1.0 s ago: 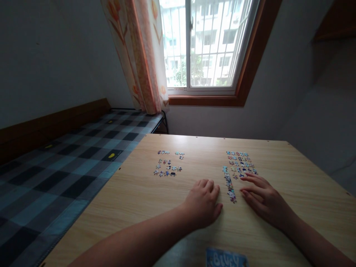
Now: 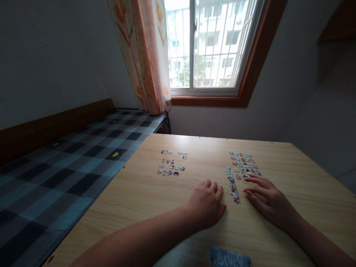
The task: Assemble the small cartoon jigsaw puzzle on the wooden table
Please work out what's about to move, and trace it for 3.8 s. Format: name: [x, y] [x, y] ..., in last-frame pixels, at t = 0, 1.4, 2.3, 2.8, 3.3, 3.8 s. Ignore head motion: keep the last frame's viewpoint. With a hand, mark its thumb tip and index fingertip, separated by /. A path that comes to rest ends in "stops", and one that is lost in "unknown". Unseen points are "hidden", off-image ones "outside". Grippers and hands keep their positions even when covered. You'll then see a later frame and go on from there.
right hand: [248, 193]/[244, 192] [252, 187]/[248, 188] [251, 187]/[247, 187] [245, 193]/[238, 191] stops

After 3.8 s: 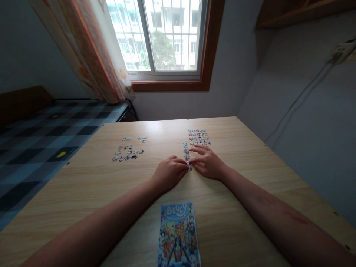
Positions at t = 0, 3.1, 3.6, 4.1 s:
left hand: [189, 169]/[191, 171] [171, 159]/[179, 154] [173, 158]/[180, 155] [174, 158]/[181, 155]

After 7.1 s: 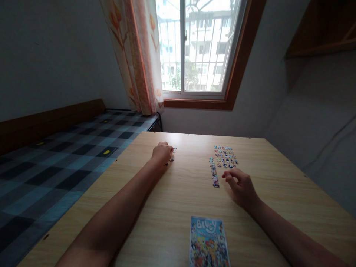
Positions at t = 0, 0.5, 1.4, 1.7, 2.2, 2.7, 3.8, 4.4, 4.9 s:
small light-colored jigsaw piece: [172, 151] [180, 158] [197, 175] [201, 178] [212, 182] stops
left hand: [173, 150]/[172, 153] [187, 163]/[191, 163] [193, 175]/[196, 176] [198, 178]/[200, 179] [210, 182]/[212, 182] [212, 182]/[214, 182] [211, 181]/[213, 182] [207, 176]/[201, 178] [174, 156]/[173, 156]
right hand: [226, 173]/[223, 179] [226, 172]/[223, 179] [220, 179]/[218, 181] [220, 181]/[217, 183] [218, 182]/[217, 185] [218, 182]/[217, 185] [222, 172]/[221, 174] [218, 182]/[217, 179] [218, 181]/[217, 179]

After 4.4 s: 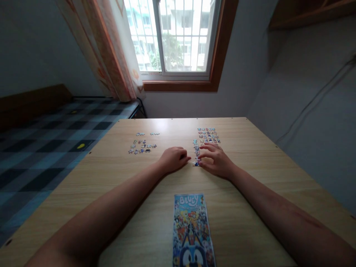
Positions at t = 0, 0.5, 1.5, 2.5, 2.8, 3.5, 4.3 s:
small dark navy jigsaw piece: [147, 151] hidden hidden [180, 165] [188, 164] stops
left hand: [189, 158]/[183, 161] [154, 143]/[154, 143] [168, 157]/[161, 160] [175, 166]/[177, 166] [184, 165]/[185, 164] [188, 162]/[189, 163] [170, 142]/[167, 144]
right hand: [200, 162]/[199, 160] [200, 162]/[199, 160] [202, 158]/[200, 160] [200, 163]/[196, 164] [199, 164]/[195, 164] [199, 164]/[194, 165] [204, 155]/[199, 156]

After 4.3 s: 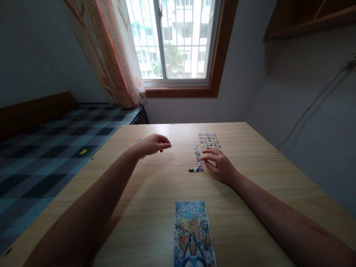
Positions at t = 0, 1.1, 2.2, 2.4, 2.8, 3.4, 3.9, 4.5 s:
small dark multicolored jigsaw piece: hidden hidden [145, 144] [161, 142] [177, 156] [181, 164] [185, 169] [187, 170]
left hand: [172, 148]/[169, 149] [144, 155]/[145, 152] [146, 146]/[145, 147] [162, 143]/[166, 138] [177, 161]/[181, 159] [181, 164]/[179, 163] [186, 167]/[187, 168] [188, 170]/[187, 170]
right hand: [205, 161]/[200, 161] [205, 162]/[200, 163] [205, 162]/[200, 163] [204, 162]/[199, 164] [202, 167]/[197, 170] [201, 169]/[196, 172] [198, 172]/[192, 172] [198, 172]/[192, 172]

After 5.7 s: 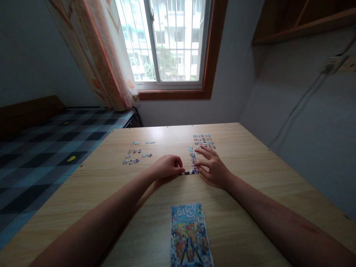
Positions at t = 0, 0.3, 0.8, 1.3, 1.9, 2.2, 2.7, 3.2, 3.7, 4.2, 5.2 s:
left hand: [186, 171]/[181, 170] [186, 176]/[182, 170] [186, 175]/[182, 170] [185, 168]/[178, 169] [186, 165]/[179, 169] [186, 165]/[178, 169] [174, 165]/[168, 174] [121, 145]/[120, 156] [122, 149]/[123, 153] [135, 153]/[139, 152] [169, 171]/[170, 174]
right hand: [198, 167]/[194, 167] [196, 172]/[193, 172] [196, 171]/[193, 172] [203, 163]/[196, 164] [205, 163]/[198, 166] [206, 163]/[199, 166] [206, 163]/[199, 167] [205, 164]/[198, 167] [204, 164]/[198, 168] [204, 164]/[197, 168] [198, 168]/[192, 171]

